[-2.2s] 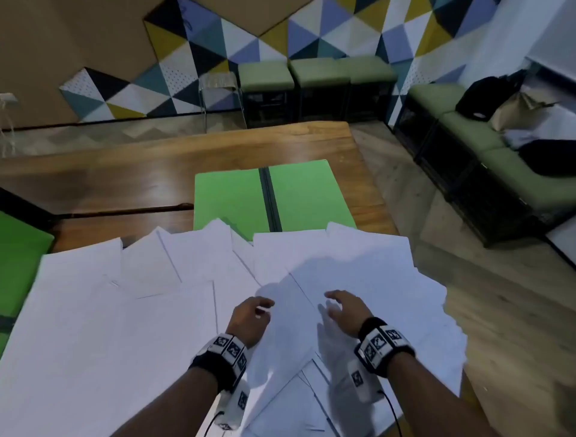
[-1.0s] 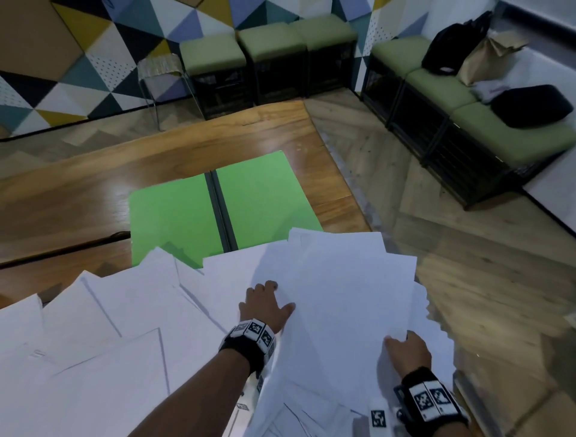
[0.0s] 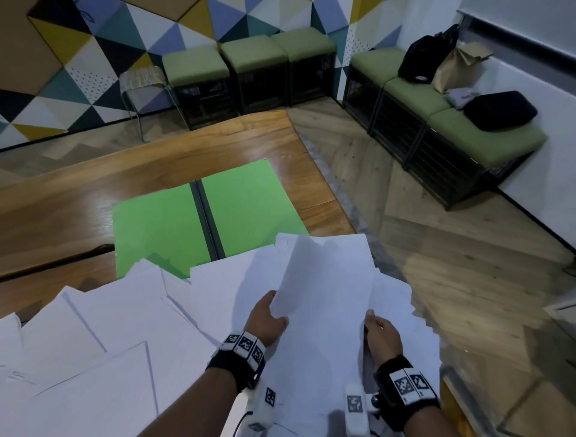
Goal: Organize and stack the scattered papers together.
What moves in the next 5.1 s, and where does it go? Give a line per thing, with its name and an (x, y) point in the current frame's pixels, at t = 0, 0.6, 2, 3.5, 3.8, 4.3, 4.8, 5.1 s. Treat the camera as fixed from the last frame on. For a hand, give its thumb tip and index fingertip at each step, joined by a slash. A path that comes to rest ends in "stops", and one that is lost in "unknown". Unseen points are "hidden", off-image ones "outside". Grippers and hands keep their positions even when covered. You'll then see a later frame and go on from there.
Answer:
stack of white papers: (322, 324) (337, 333) (316, 323) (285, 335) (285, 335) (265, 338) (222, 347) (206, 354)
few white paper sheets: hidden hidden hidden hidden hidden hidden (329, 318) (306, 299)
left hand: (284, 320)/(288, 300) (287, 313)/(274, 288) (294, 314)/(290, 297) (257, 295)/(236, 286) (255, 315)/(250, 302) (241, 322)/(235, 312) (185, 350)/(179, 341) (167, 360)/(164, 357)
right hand: (369, 310)/(364, 322) (385, 350)/(393, 353) (359, 285)/(362, 267) (313, 305)/(319, 290) (309, 295)/(316, 281) (300, 302)/(300, 280) (308, 311)/(296, 298) (322, 268)/(331, 257)

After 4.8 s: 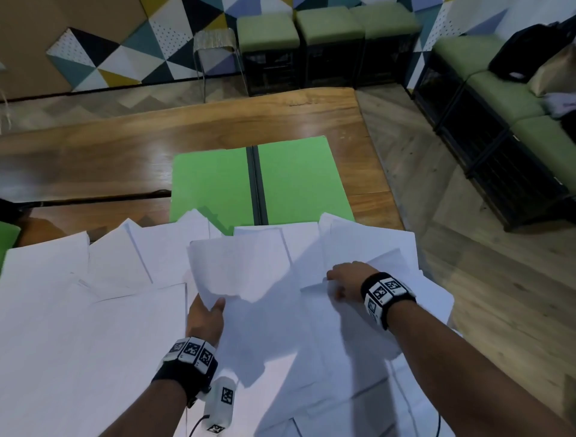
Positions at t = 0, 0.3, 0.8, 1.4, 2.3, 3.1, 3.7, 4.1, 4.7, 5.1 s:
stack of white papers: (252, 306) (237, 309) (226, 324) (231, 320) (264, 311) (256, 315) (259, 311) (257, 306) (259, 306) (259, 313)
few white paper sheets: (360, 306) (339, 283) (302, 282) (302, 269) hidden hidden hidden hidden hidden hidden
left hand: (220, 299)/(215, 290) (203, 303)/(200, 301) (186, 325)/(189, 323) (190, 321)/(188, 317) (220, 299)/(224, 306) (233, 305)/(226, 296) (230, 273)/(207, 253) (232, 272)/(215, 258) (236, 272)/(234, 261) (231, 279)/(226, 267)
right hand: (340, 294)/(330, 280) (364, 256)/(374, 248) (311, 283)/(333, 279) (332, 263)/(333, 254) (309, 292)/(318, 261) (290, 286)/(306, 262) (297, 290)/(307, 261) (298, 288)/(304, 262) (285, 274)/(300, 243) (298, 285)/(307, 243)

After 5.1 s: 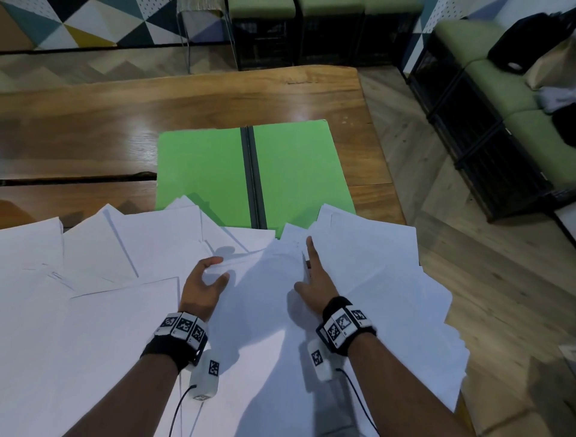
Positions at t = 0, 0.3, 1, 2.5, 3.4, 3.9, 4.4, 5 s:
stack of white papers: (256, 311) (256, 310) (260, 310) (254, 302) (255, 299) (250, 288) (218, 303) (209, 334)
few white paper sheets: hidden hidden hidden hidden hidden hidden (318, 309) (349, 337)
left hand: (226, 275)/(221, 261) (232, 272)/(225, 262) (234, 292)/(223, 281) (191, 260)/(162, 251) (198, 253)/(183, 248) (210, 267)/(158, 269) (193, 302)/(192, 298) (165, 334)/(160, 344)
right hand: (298, 282)/(308, 237) (282, 262)/(284, 247) (297, 243)/(307, 235) (325, 281)/(319, 296) (323, 277)/(320, 275) (314, 288)/(313, 273) (320, 354)/(309, 304) (346, 297)/(341, 286)

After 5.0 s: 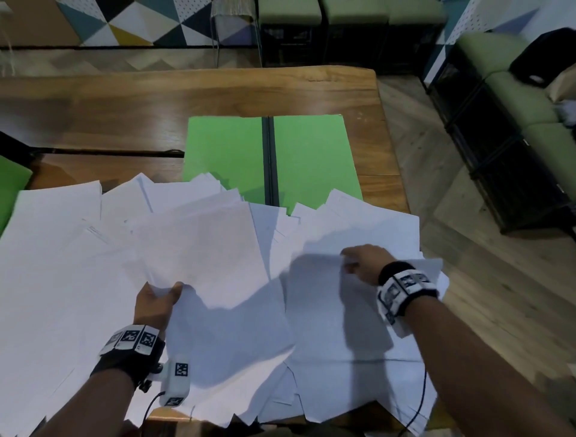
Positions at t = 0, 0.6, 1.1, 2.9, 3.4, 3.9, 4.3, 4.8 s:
stack of white papers: (220, 288) (222, 290) (233, 296) (218, 285) (213, 287) (214, 285) (220, 288) (222, 288)
few white paper sheets: (347, 306) (336, 258) hidden hidden hidden hidden hidden hidden
thin bundle of white papers: hidden hidden hidden (307, 290) (308, 278) (308, 265) (382, 306) (344, 317)
left hand: (183, 284)/(179, 290) (195, 290)/(194, 297) (205, 277)/(199, 282) (191, 287)/(182, 281) stops
right hand: (347, 269)/(343, 261) (364, 230)/(365, 241) (271, 261)/(283, 243) (336, 272)/(361, 283) unknown

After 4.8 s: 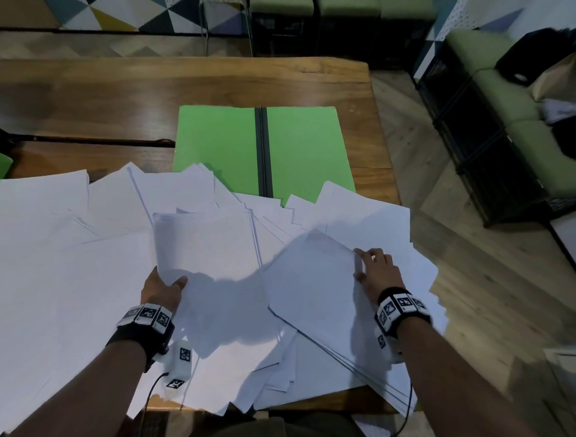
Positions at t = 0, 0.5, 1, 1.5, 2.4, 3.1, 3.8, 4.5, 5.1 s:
stack of white papers: (216, 279) (216, 280) (215, 281) (197, 284) (216, 285) (220, 284) (224, 290) stops
thin bundle of white papers: (337, 306) (335, 305) (334, 299) (275, 260) hidden hidden hidden hidden hidden
loose bundle of white papers: hidden hidden hidden hidden hidden hidden (370, 260) (361, 268) (361, 252)
left hand: (185, 279)/(173, 272) (184, 279)/(171, 270) (185, 279)/(171, 270) (183, 270)/(173, 271) (183, 275)/(182, 268) (184, 269)/(178, 266) (188, 268)/(184, 272) stops
right hand: (356, 273)/(358, 249) (349, 284)/(363, 260) (362, 274)/(364, 267) (295, 235)/(306, 231) (252, 260)/(269, 236) (268, 250)/(272, 231) (317, 236)/(319, 233) (372, 253)/(397, 256) (390, 245)/(402, 238)

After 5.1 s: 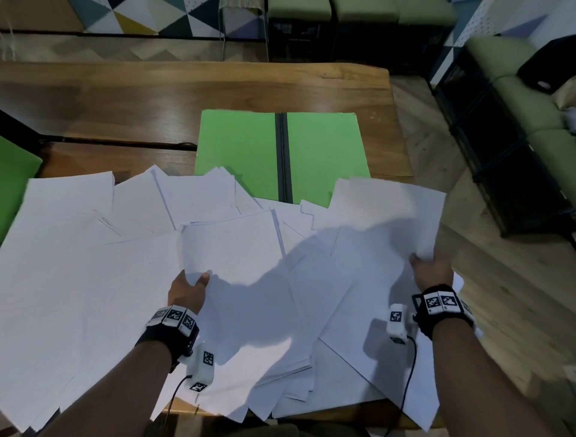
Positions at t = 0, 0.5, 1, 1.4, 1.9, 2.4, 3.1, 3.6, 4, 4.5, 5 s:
loose bundle of white papers: (383, 261) (398, 265) (387, 327) (383, 324) (388, 277) (376, 277) (384, 237) (339, 189) hidden hidden hidden
left hand: (209, 272)/(203, 276) (211, 272)/(203, 276) (210, 272)/(204, 277) (210, 272)/(204, 276) (210, 273)/(203, 274) (210, 272)/(202, 274) (213, 269)/(206, 274) (196, 257)/(191, 264) (191, 256)/(197, 261) (207, 282)/(193, 258) (206, 262)/(173, 234)
right hand: (412, 255)/(425, 248) (445, 256)/(447, 254) (389, 304)/(404, 277) (387, 298)/(397, 291) (423, 265)/(430, 266) (382, 264)/(419, 269) (412, 217)/(426, 212) (378, 162)/(387, 156) (281, 265)/(299, 244) (273, 258)/(279, 258) (264, 267)/(279, 226)

